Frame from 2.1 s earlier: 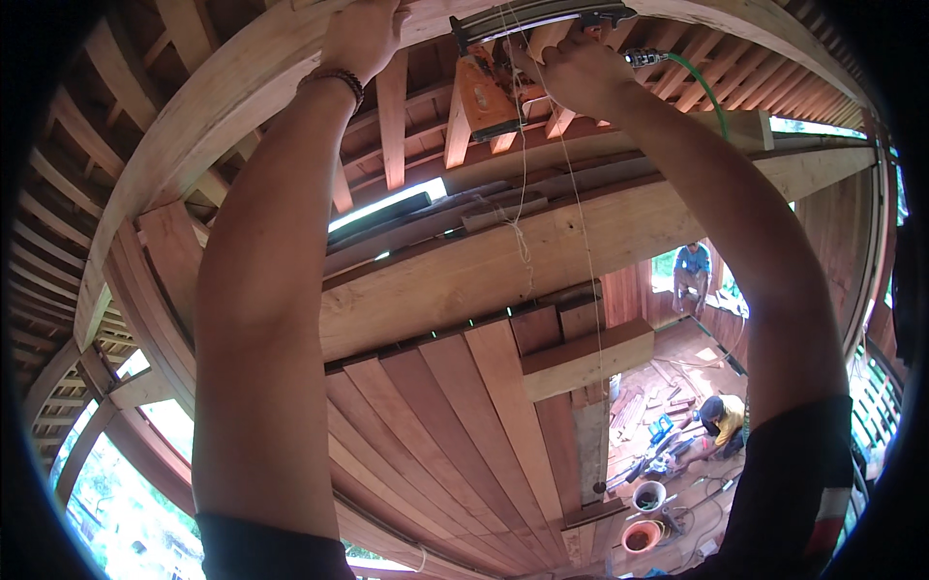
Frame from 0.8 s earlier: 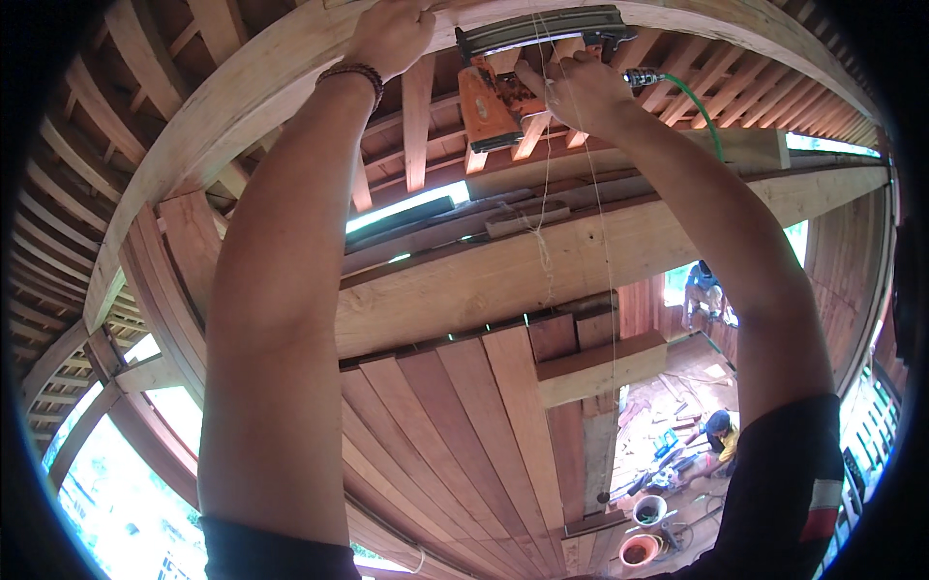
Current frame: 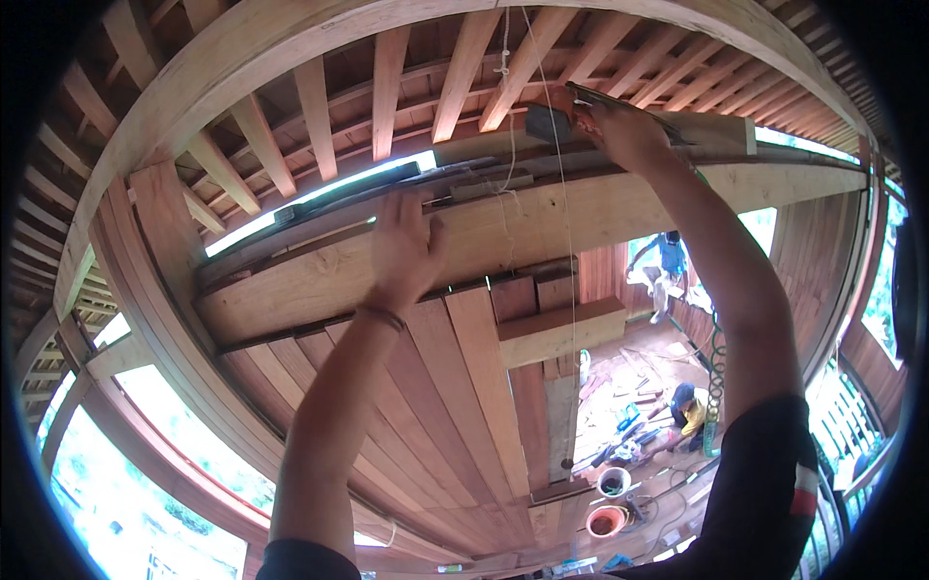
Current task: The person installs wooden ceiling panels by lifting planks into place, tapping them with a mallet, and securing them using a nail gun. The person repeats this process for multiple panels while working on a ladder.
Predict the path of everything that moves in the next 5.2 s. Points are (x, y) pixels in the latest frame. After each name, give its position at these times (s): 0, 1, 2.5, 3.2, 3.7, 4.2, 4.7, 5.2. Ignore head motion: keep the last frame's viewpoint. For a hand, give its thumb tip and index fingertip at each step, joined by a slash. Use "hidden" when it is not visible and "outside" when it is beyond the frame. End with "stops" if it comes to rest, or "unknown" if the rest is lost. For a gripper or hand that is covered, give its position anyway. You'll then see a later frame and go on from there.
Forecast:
orange pneumatic nail gun: (578, 116) (589, 485) outside (485, 557) (493, 569) (491, 560) (499, 566) (486, 574)
green coiled air hose: (716, 370) (704, 485) (571, 549) (543, 542) (553, 540) (556, 543) (558, 548) (552, 558)
left hand: (433, 221)/(425, 187) (432, 275)/(413, 232) outside outside outside outside outside outside
right hand: (591, 130)/(598, 111) (585, 512)/(597, 502) outside (491, 567)/(495, 567) outside (501, 577)/(506, 579) outside outside

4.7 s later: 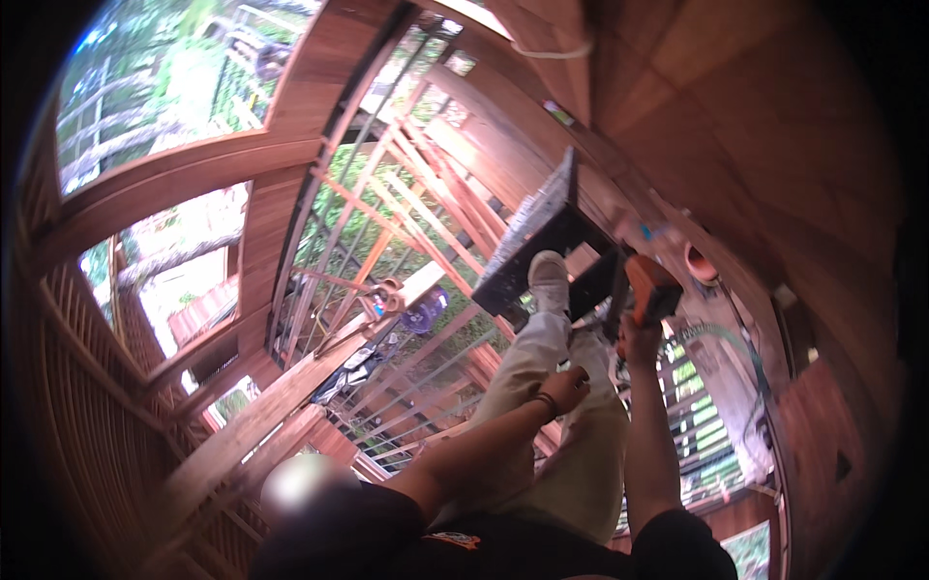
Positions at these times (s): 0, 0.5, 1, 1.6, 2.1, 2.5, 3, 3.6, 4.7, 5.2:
orange pneumatic nail gun: (644, 293) (622, 291) (626, 292) (590, 260) (602, 280) (606, 285) (604, 299) (604, 299) hidden hidden
green coiled air hose: (697, 332) (678, 326) (689, 324) (684, 310) (694, 285) (687, 296) (714, 314) hidden hidden hidden
left hand: (586, 387)/(584, 378) (589, 387)/(585, 378) (589, 388)/(586, 379) (588, 403)/(585, 395) (590, 417)/(588, 408) (584, 418)/(584, 408) (577, 379)/(575, 370) unknown
right hand: (623, 313)/(624, 328) (605, 312)/(613, 303) (608, 315)/(618, 300) (588, 290)/(595, 276) (607, 301)/(605, 294) (603, 304)/(604, 301) (603, 337)/(610, 326) (803, 515)/(804, 512) unknown

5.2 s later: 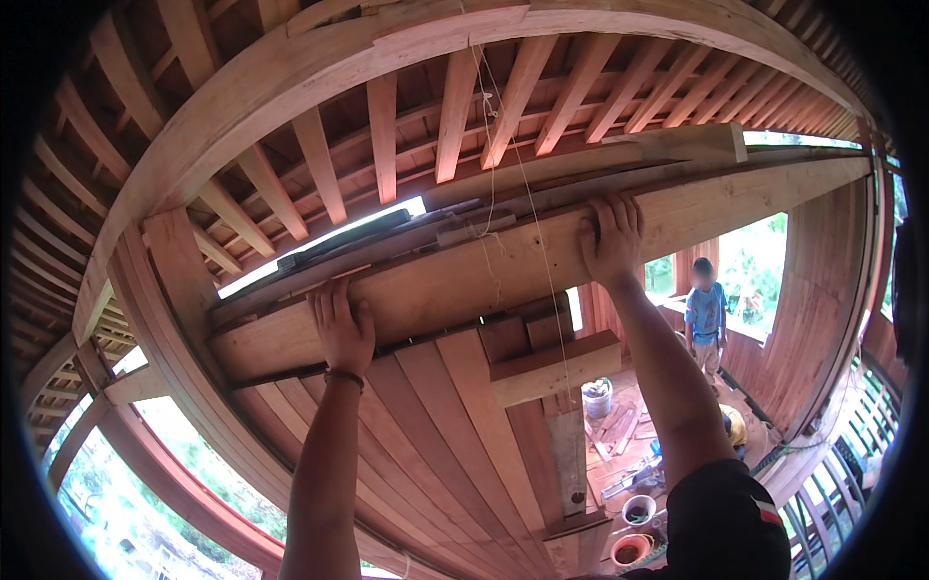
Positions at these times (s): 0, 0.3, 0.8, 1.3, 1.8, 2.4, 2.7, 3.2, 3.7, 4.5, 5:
right hand: (587, 223)/(595, 198) (588, 224)/(595, 197) (590, 223)/(597, 197) (587, 223)/(595, 199) (587, 224)/(595, 199) (590, 224)/(596, 198) (592, 223)/(596, 196) (600, 222)/(605, 195) (618, 215)/(624, 189) (622, 212)/(626, 188) (593, 229)/(600, 199)

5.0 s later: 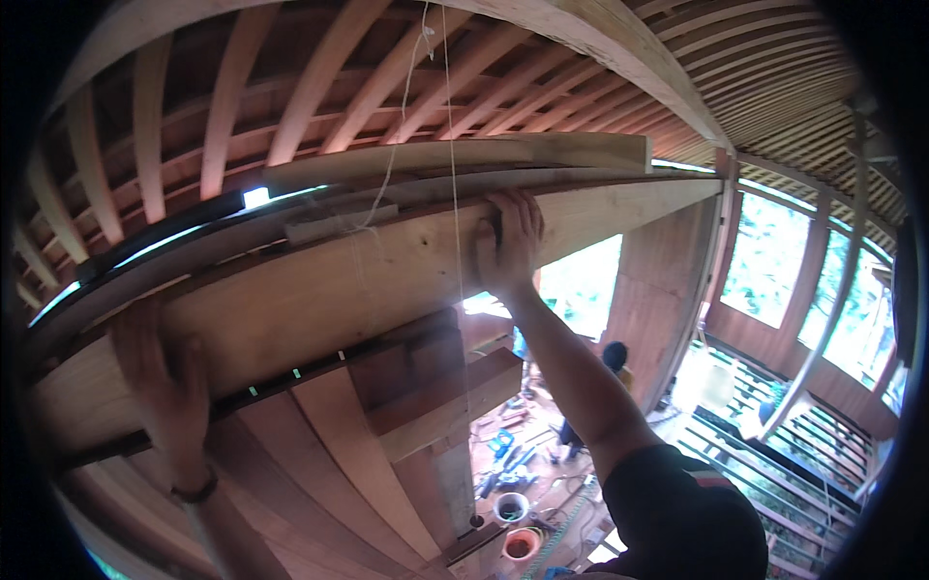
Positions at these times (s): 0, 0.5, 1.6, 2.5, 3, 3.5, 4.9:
short wooden plank: hidden hidden hidden (590, 484) (577, 503) (578, 519) (494, 494)
left hand: (185, 339)/(153, 292) (192, 342)/(166, 288) (189, 332)/(162, 284) (159, 310)/(129, 266) unknown
right hand: (486, 229)/(497, 195) (486, 226)/(492, 194) (476, 222)/(490, 189) (633, 375)/(635, 364) (569, 519)/(571, 528) (574, 527)/(565, 533) (529, 572)/(517, 536)

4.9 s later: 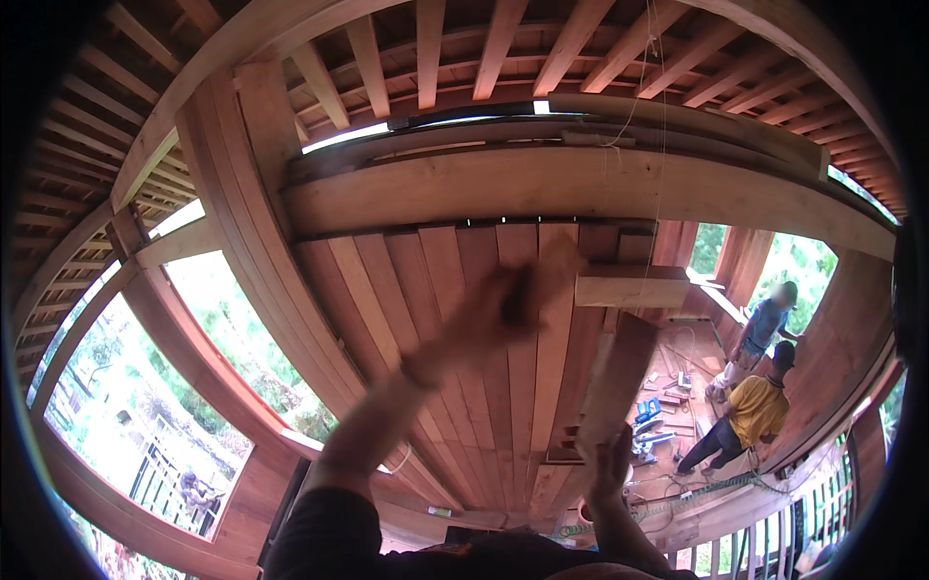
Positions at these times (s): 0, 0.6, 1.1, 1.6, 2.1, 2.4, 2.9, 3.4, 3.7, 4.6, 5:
short wooden plank: (617, 380) (720, 359) (758, 134) outside outside stops
left hand: (530, 312)/(533, 263) (440, 158)/(446, 139) (521, 38)/(517, 1) outside outside outside outside outside outside stops
right hand: (598, 449)/(610, 420) (709, 398)/(716, 382) (778, 170)/(782, 160) (680, 6)/outside outside outside outside outside outside outside outside

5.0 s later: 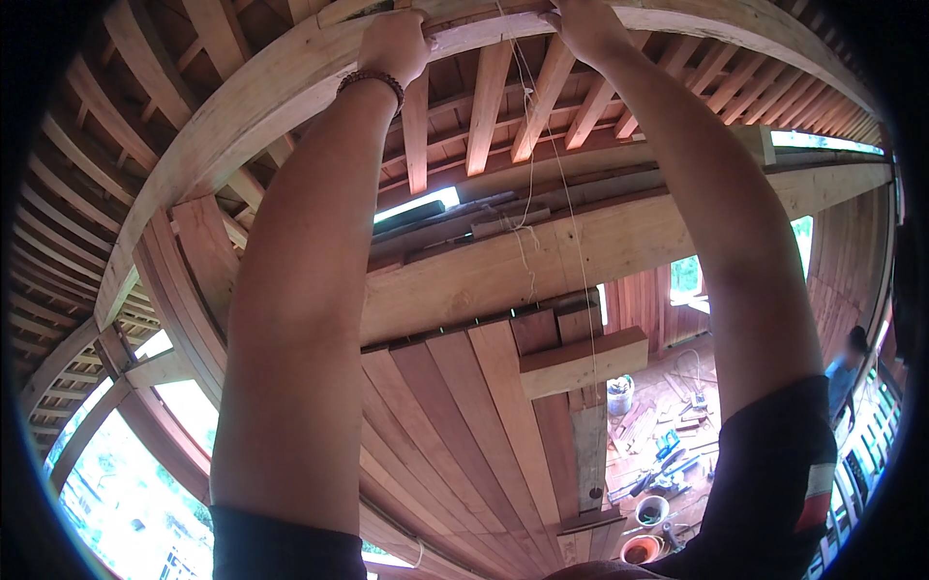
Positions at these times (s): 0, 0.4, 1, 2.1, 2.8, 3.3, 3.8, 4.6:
short wooden plank: (488, 25) (490, 23) (488, 26) (487, 25) (486, 32) (489, 26) (490, 22) (368, 152)
left hand: (433, 40)/(421, 21) (436, 40)/(422, 22) (429, 41)/(414, 25) (434, 33)/(410, 36) (415, 42)/(416, 28) (415, 32)/(408, 15) (415, 36)/(407, 10) (327, 166)/(314, 159)
right hand: (544, 12)/(557, 4) (547, 7)/outside (551, 10)/outside (548, 14)/outside (546, 14)/(554, 1) (552, 9)/outside (550, 8)/outside (590, 75)/(593, 32)

